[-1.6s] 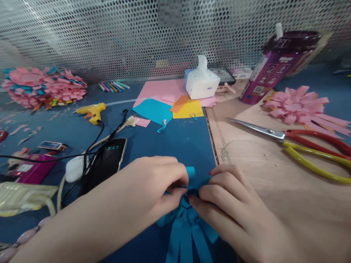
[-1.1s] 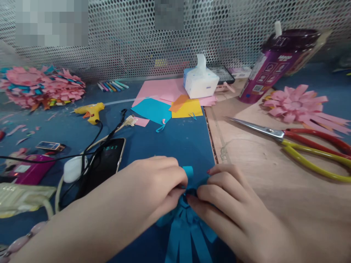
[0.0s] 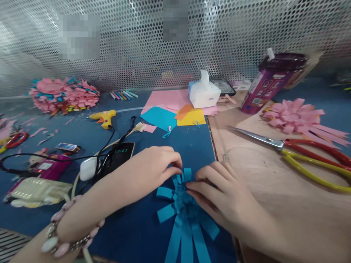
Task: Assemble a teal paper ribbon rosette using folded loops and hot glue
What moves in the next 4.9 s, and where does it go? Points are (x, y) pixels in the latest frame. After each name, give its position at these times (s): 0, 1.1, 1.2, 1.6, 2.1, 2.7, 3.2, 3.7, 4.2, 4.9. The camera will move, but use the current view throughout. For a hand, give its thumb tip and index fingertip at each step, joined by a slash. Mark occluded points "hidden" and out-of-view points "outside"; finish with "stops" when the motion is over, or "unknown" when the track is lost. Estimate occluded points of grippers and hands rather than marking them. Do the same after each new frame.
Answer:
left hand: (180, 168)/(181, 173) (188, 169)/(188, 172) (189, 167)/(188, 170) (188, 165)/(184, 170) (186, 172)/(185, 171) (189, 168)/(185, 172) (196, 154)/(194, 168) (198, 173)/(199, 174) (195, 170)/(196, 174) (199, 172)/(200, 177)
right hand: (192, 187)/(189, 188) (193, 188)/(187, 184) (195, 188)/(189, 188) (194, 213)/(185, 204) (196, 209)/(191, 201) (198, 216)/(193, 208) (216, 178)/(196, 183) (214, 165)/(200, 173) (210, 167)/(201, 174) (206, 172)/(206, 178)

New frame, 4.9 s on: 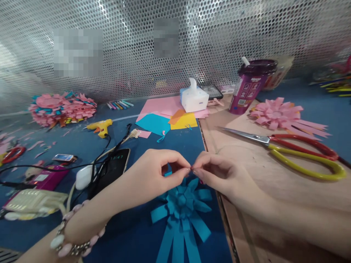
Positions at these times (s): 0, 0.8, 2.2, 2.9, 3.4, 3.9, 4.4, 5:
left hand: (188, 170)/(191, 175) (189, 174)/(192, 181) (189, 174)/(192, 181) (187, 168)/(190, 168) (187, 170)/(193, 169) (197, 181)/(194, 176) (197, 180)/(209, 182) (196, 182)/(205, 182)
right hand: (193, 169)/(196, 175) (194, 172)/(198, 179) (196, 169)/(199, 180) (193, 167)/(194, 171) (194, 171)/(201, 173) (194, 172)/(200, 172) (203, 177)/(206, 180) (200, 174)/(206, 180)

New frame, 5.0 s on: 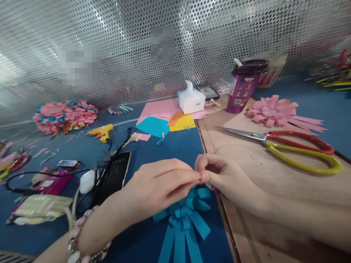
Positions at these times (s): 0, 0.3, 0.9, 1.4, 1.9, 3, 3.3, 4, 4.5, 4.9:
teal paper ribbon rosette: (182, 209) (182, 209) (182, 209) (182, 209) (182, 209) (182, 209) (182, 209) (179, 210) (178, 204) (179, 185)
left hand: (192, 181)/(201, 180) (192, 178)/(201, 178) (173, 148)/(181, 141) (187, 162)/(187, 181) (188, 165)/(185, 182) (188, 157)/(190, 164) (178, 156)/(176, 158) (176, 198)/(171, 176) (177, 181)/(183, 147) (181, 178)/(180, 132)
right hand: (196, 173)/(204, 179) (194, 174)/(203, 179) (193, 160)/(194, 165) (193, 166)/(188, 172) (194, 167)/(187, 172) (199, 158)/(193, 159) (192, 163)/(186, 160) (186, 188)/(183, 158) (183, 195)/(186, 148) (189, 177)/(188, 143)

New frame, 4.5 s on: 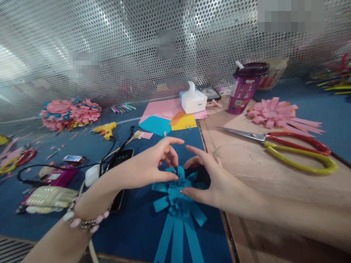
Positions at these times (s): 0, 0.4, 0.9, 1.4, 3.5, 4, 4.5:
teal paper ribbon rosette: (179, 197) (181, 179) (191, 167) (194, 173) stops
yellow hot glue gun: (106, 129) (106, 129) (106, 129) (106, 129) (106, 124) (110, 122) (91, 32)
left hand: (178, 177)/(185, 145) (182, 173)/(182, 130) (186, 170)/(186, 123) (188, 175)/(179, 119) (101, 121)/(103, 117) (108, 118)/(111, 115) (115, 108)/(119, 103)
right hand: (184, 189)/(187, 146) (190, 172)/(189, 141) (195, 168)/(195, 162) (201, 168)/(197, 167) (195, 139)/(193, 128) (109, 101)/(109, 102) (90, 27)/(90, 44)

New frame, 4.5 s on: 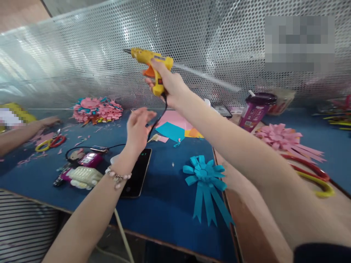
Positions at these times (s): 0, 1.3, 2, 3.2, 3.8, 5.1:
yellow hot glue gun: (154, 64) (214, 132) (229, 125) (217, 136) (215, 137) (214, 136)
small teal paper loop: (177, 144) hidden (201, 148) (180, 133) stops
left hand: (149, 113)/(151, 110) (194, 158)/(195, 159) (206, 154)/(204, 156) (180, 135)/(178, 138) (181, 137)/(180, 140) (182, 138)/(180, 141)
right hand: (151, 60)/(148, 69) (199, 146)/(203, 143) (206, 138)/(210, 136) (206, 139)/(205, 149) (205, 140)/(206, 153) (204, 140)/(207, 153)

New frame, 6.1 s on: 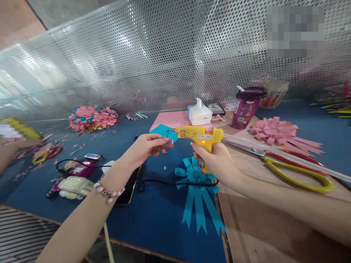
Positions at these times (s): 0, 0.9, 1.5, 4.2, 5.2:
yellow hot glue gun: (202, 137) (201, 137) (200, 137) (100, 128) (97, 130)
small teal paper loop: (169, 135) (170, 135) (170, 136) (142, 112) (142, 113)
left hand: (170, 141)/(170, 143) (170, 140)/(170, 142) (173, 142)/(172, 147) (145, 120)/(149, 123) (144, 118)/(151, 119)
right hand: (192, 142)/(197, 154) (191, 143)/(195, 156) (191, 143)/(192, 154) (129, 143)/(137, 149) (157, 128)/(155, 128)

